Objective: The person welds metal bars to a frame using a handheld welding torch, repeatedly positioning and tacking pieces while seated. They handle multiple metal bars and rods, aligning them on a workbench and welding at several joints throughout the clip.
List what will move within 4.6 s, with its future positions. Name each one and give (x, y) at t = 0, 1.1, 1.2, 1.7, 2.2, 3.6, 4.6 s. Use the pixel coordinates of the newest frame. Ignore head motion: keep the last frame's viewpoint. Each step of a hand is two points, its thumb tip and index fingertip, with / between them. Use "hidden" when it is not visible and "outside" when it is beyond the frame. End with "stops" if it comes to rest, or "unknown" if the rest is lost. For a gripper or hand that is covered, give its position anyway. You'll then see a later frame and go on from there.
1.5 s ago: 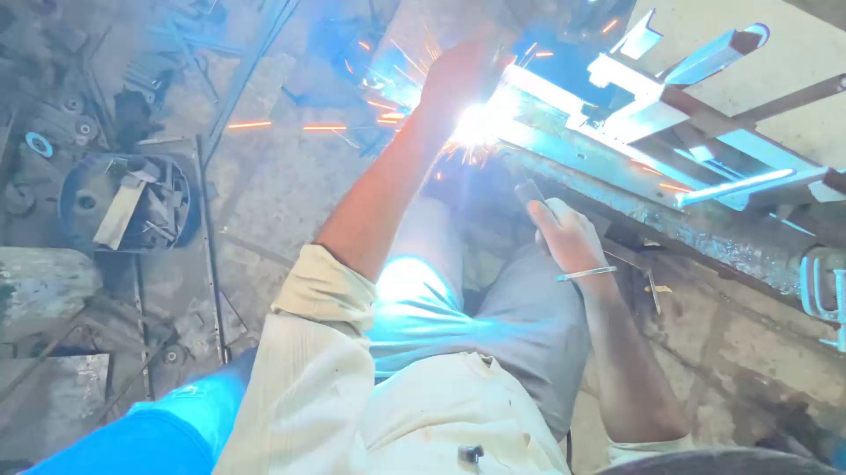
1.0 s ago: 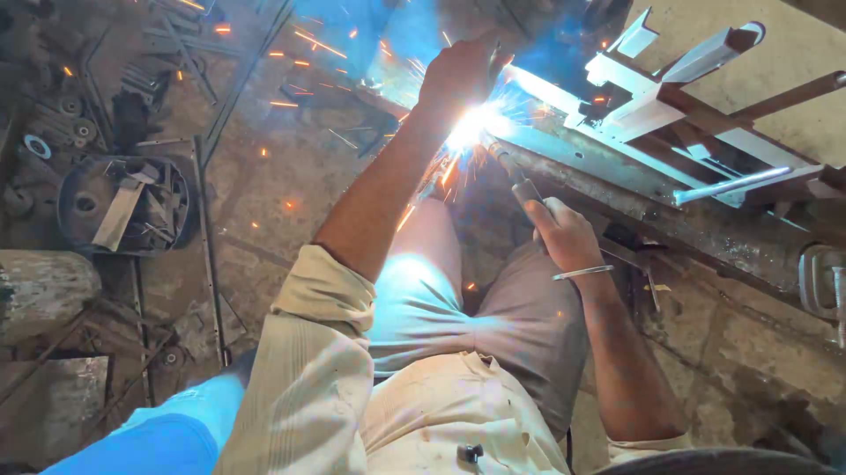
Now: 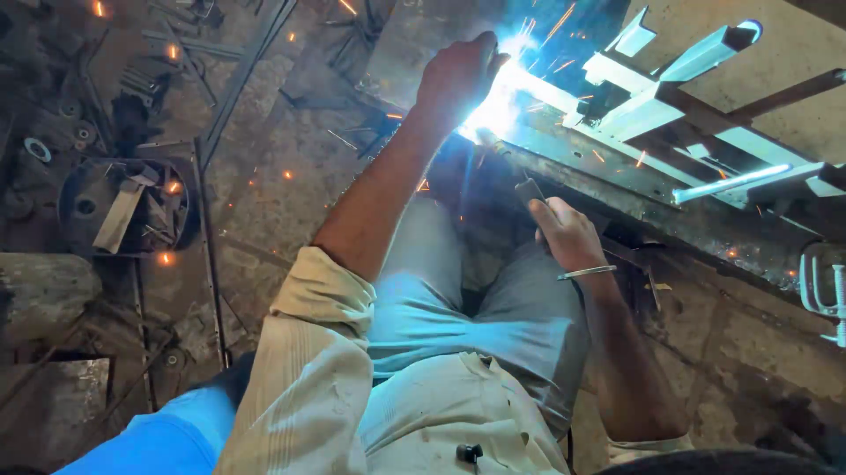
welding torch: (527, 191) (530, 189) (530, 189) (532, 188) (532, 187) (531, 187) (608, 313)
left hand: (506, 58)/(486, 53) (505, 57)/(484, 56) (505, 56)/(484, 57) (504, 55)/(485, 56) (502, 58)/(484, 56) (498, 60)/(479, 61) (512, 71)/(482, 108)
right hand: (533, 200)/(539, 225) (536, 197)/(542, 222) (537, 198)/(544, 222) (537, 195)/(538, 219) (538, 195)/(543, 220) (536, 198)/(538, 220) (609, 326)/(596, 321)

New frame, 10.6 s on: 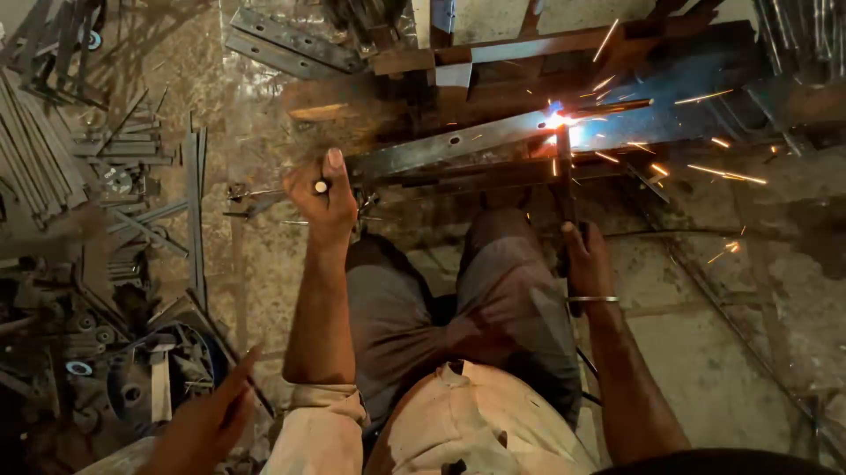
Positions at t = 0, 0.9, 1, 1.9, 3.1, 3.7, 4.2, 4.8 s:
welding torch: (567, 208) (540, 210) (539, 208) (536, 211) (526, 216) (525, 219) (490, 214) (509, 212)
left hand: (332, 150)/(329, 183) (346, 113)/(352, 118) (344, 113)/(352, 119) (345, 112)/(351, 133) (335, 107)/(343, 138) (338, 108)/(338, 131) (331, 113)/(320, 105) (328, 118)/(322, 116)
right hand: (566, 223)/(566, 226) (551, 238)/(552, 221) (551, 237)/(551, 223) (548, 241)/(554, 220) (544, 248)/(546, 229) (540, 248)/(548, 226) (509, 241)/(514, 217) (527, 241)/(539, 215)

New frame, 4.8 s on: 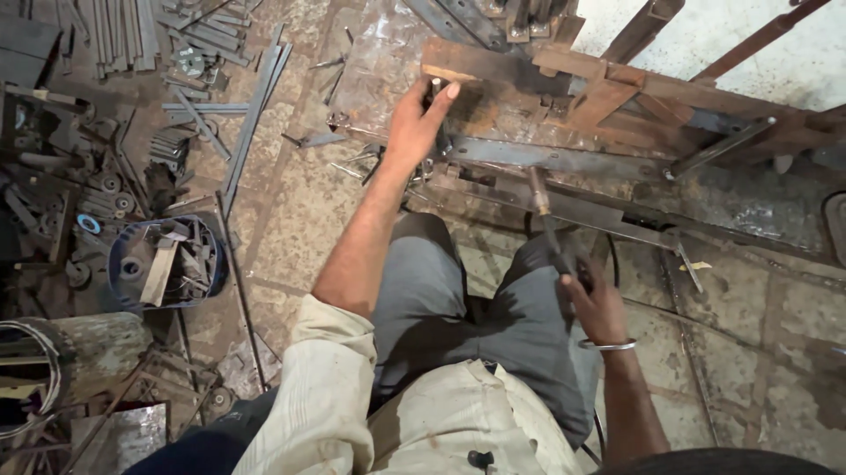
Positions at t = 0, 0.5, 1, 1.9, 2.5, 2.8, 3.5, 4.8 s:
welding torch: (556, 245) (552, 259) (546, 255) (539, 260) (541, 260) (545, 264) (529, 256) (524, 262)
flat steel bar with two end pins: (555, 160) (518, 145) (517, 144) (225, 196) (324, 244) (354, 166) hidden hidden
left hand: (452, 86)/(440, 84) (411, 54)/(404, 74) (411, 60)/(411, 86) (22, 116)/(52, 168) (308, 180)/(306, 200) (311, 129)/(315, 136) (378, 41)/(383, 34) outside
right hand: (564, 278)/(582, 260) (565, 289)/(577, 270) (560, 286)/(571, 261) (556, 287)/(567, 266) (557, 286)/(569, 266) (556, 285)/(567, 268) (539, 271)/(552, 258) (533, 282)/(552, 273)

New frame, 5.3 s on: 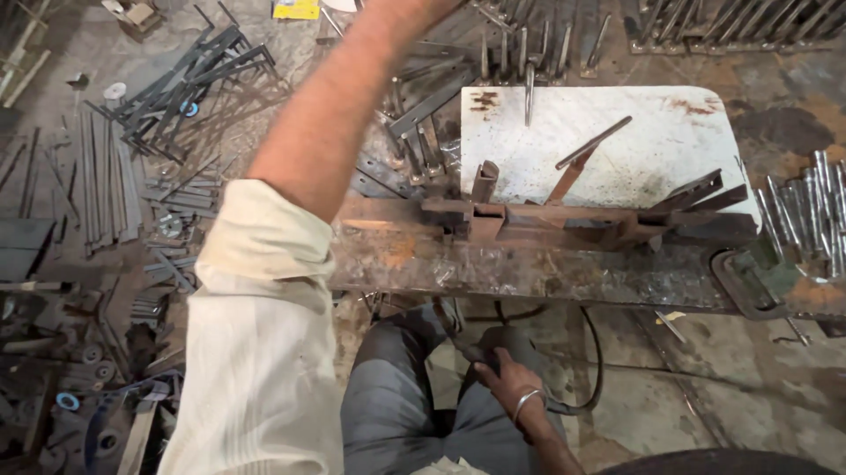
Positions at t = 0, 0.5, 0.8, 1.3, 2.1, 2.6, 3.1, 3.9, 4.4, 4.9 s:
welding torch: (468, 348) (460, 347) (468, 348) (523, 361) (466, 328) (450, 296) (437, 290) (434, 285) stops
flat steel bar with two end pins: (404, 67) (362, 105) (406, 225) (422, 251) (469, 261) (468, 266) (465, 272) stops
right hand: (477, 365)/(498, 353) (471, 363)/(488, 344) (482, 367)/(494, 343) (534, 390)/(547, 363) (489, 358)/(496, 332) (470, 319)/(481, 314) (454, 309)/(468, 320) (447, 302)/(466, 321) stops

